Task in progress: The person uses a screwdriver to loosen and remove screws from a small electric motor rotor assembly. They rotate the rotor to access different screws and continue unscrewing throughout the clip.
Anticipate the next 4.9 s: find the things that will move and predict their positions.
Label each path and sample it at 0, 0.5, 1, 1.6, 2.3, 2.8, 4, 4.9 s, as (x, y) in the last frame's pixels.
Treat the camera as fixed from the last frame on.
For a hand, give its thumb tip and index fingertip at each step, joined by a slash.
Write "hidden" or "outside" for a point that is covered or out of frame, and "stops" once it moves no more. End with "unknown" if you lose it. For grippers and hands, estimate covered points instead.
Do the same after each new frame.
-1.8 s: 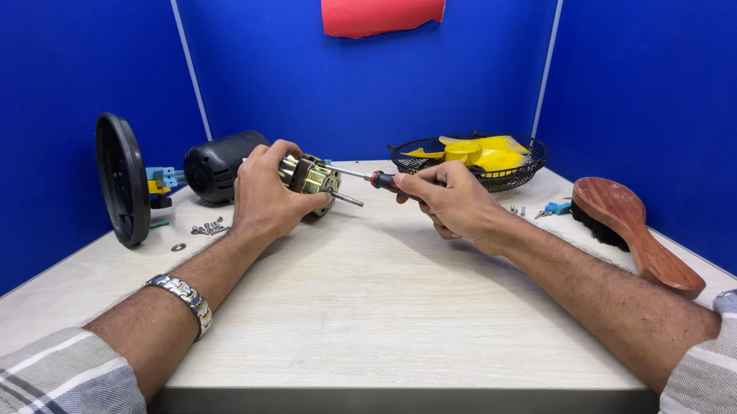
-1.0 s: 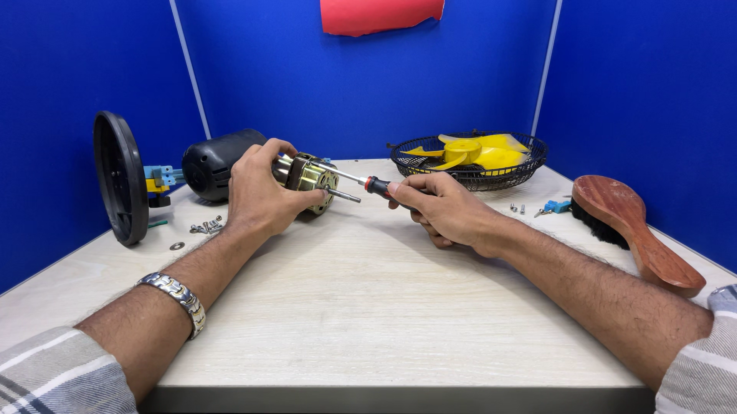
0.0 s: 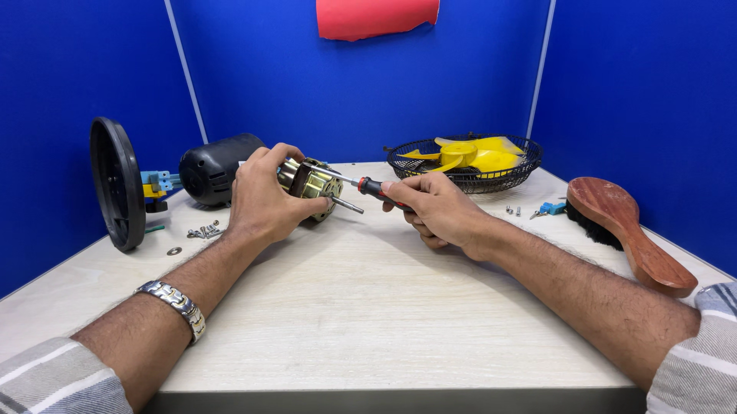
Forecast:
right hand: (386, 186)/(387, 215) (401, 184)/(404, 210) (394, 184)/(397, 210) (391, 184)/(395, 210) (394, 184)/(398, 208) (393, 185)/(398, 209) (396, 180)/(400, 204) (393, 187)/(396, 217)

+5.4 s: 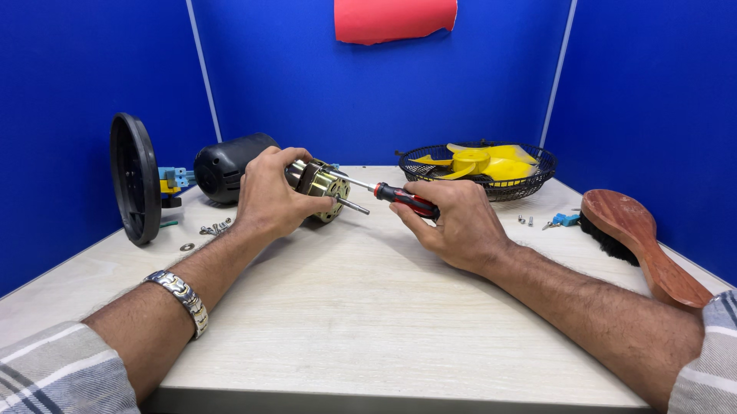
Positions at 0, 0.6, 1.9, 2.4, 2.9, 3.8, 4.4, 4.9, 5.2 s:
right hand: (395, 210)/(402, 197) (386, 211)/(398, 202) (393, 200)/(397, 212) (390, 206)/(397, 202) (402, 195)/(392, 225) (386, 212)/(395, 200) (391, 210)/(395, 194) (397, 203)/(407, 209) (391, 197)/(404, 211)

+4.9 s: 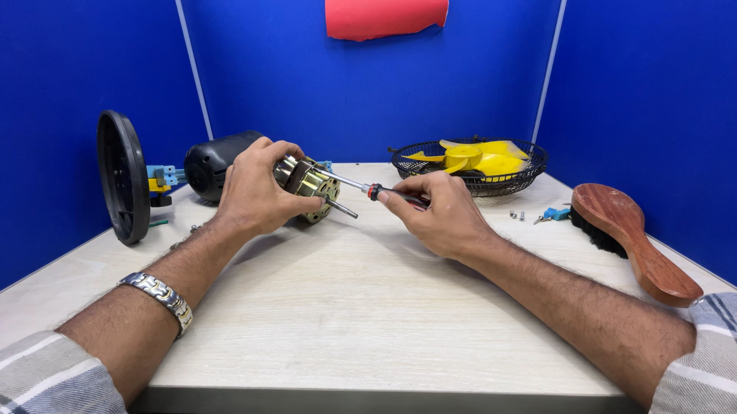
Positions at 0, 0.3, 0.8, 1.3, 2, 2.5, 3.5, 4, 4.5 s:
right hand: (386, 199)/(396, 206) (380, 193)/(394, 207) (378, 200)/(399, 219) (383, 193)/(397, 218) (385, 194)/(392, 218) (394, 180)/(395, 216) (395, 179)/(405, 215) (398, 185)/(399, 216) (403, 169)/(405, 205)

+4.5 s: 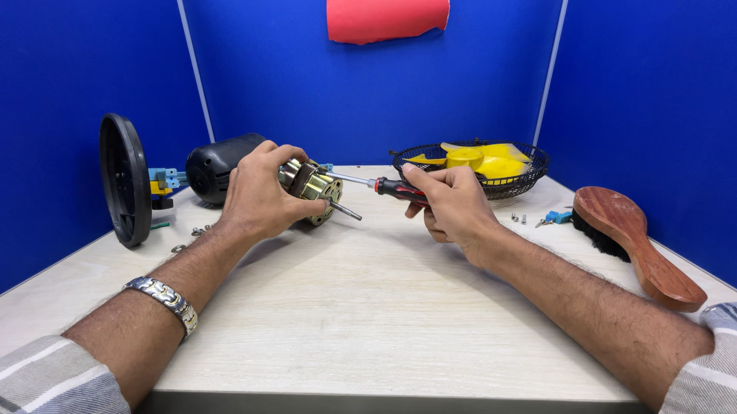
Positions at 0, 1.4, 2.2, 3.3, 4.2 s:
right hand: (407, 169)/(409, 206) (390, 202)/(400, 203) (399, 190)/(399, 215) (394, 190)/(405, 211) (393, 199)/(405, 193)

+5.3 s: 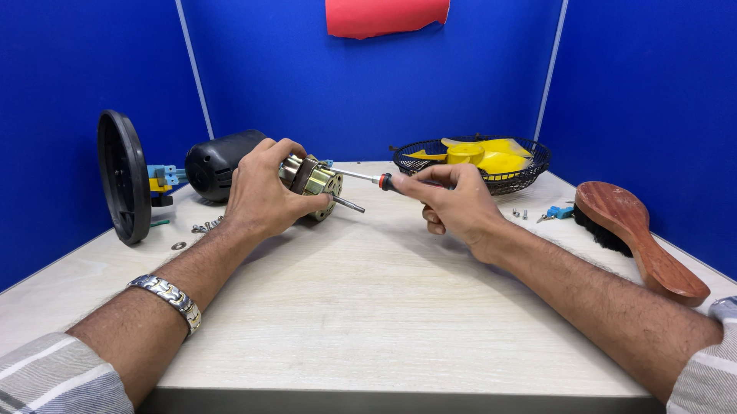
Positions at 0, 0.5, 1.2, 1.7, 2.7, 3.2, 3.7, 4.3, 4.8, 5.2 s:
brass-colored electric motor with shaft: (310, 182) (308, 183) (308, 182) (309, 183) (310, 182) (309, 183) (310, 183) (317, 186) (360, 197) (361, 198)
screwdriver with red and black handle: (386, 181) (386, 179) (386, 179) (386, 183) (386, 179) (386, 180) (404, 161) (397, 167) (408, 157) (409, 161)
left hand: (326, 201)/(304, 163) (326, 201)/(304, 162) (323, 201)/(303, 164) (326, 202)/(305, 163) (326, 203)/(305, 164) (326, 203)/(304, 162) (329, 203)/(306, 164) (340, 205)/(313, 168) (371, 223)/(357, 170) (352, 173)/(353, 169)
right hand: (398, 181)/(405, 196) (399, 192)/(403, 180) (406, 159)/(408, 197) (400, 172)/(404, 200) (395, 196)/(403, 181) (394, 199)/(401, 181) (413, 163)/(417, 170) (407, 167)/(411, 197) (378, 193)/(380, 177) (380, 193)/(379, 180)

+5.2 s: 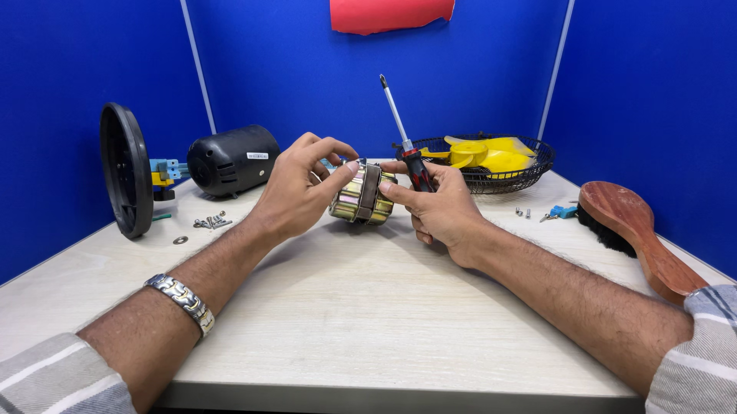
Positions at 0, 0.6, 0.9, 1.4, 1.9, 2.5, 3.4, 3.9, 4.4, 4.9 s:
screwdriver with red and black handle: (411, 155) (407, 157) (405, 158) (405, 158) (403, 159) (399, 163) stops
left hand: (354, 166)/(355, 163) (354, 170)/(356, 161) (356, 170)/(355, 171) (355, 168)/(357, 159) (357, 170)/(359, 168) (352, 166)/(351, 170) (358, 183)/(354, 181) (353, 178)/(350, 180) (356, 186)/(352, 176) (349, 171)/(348, 176)
right hand: (382, 187)/(380, 174) (380, 188)/(380, 174) (380, 191)/(380, 174) (380, 191)/(380, 173) (380, 192)/(379, 172) (381, 197)/(378, 183) (378, 191)/(379, 190) stops

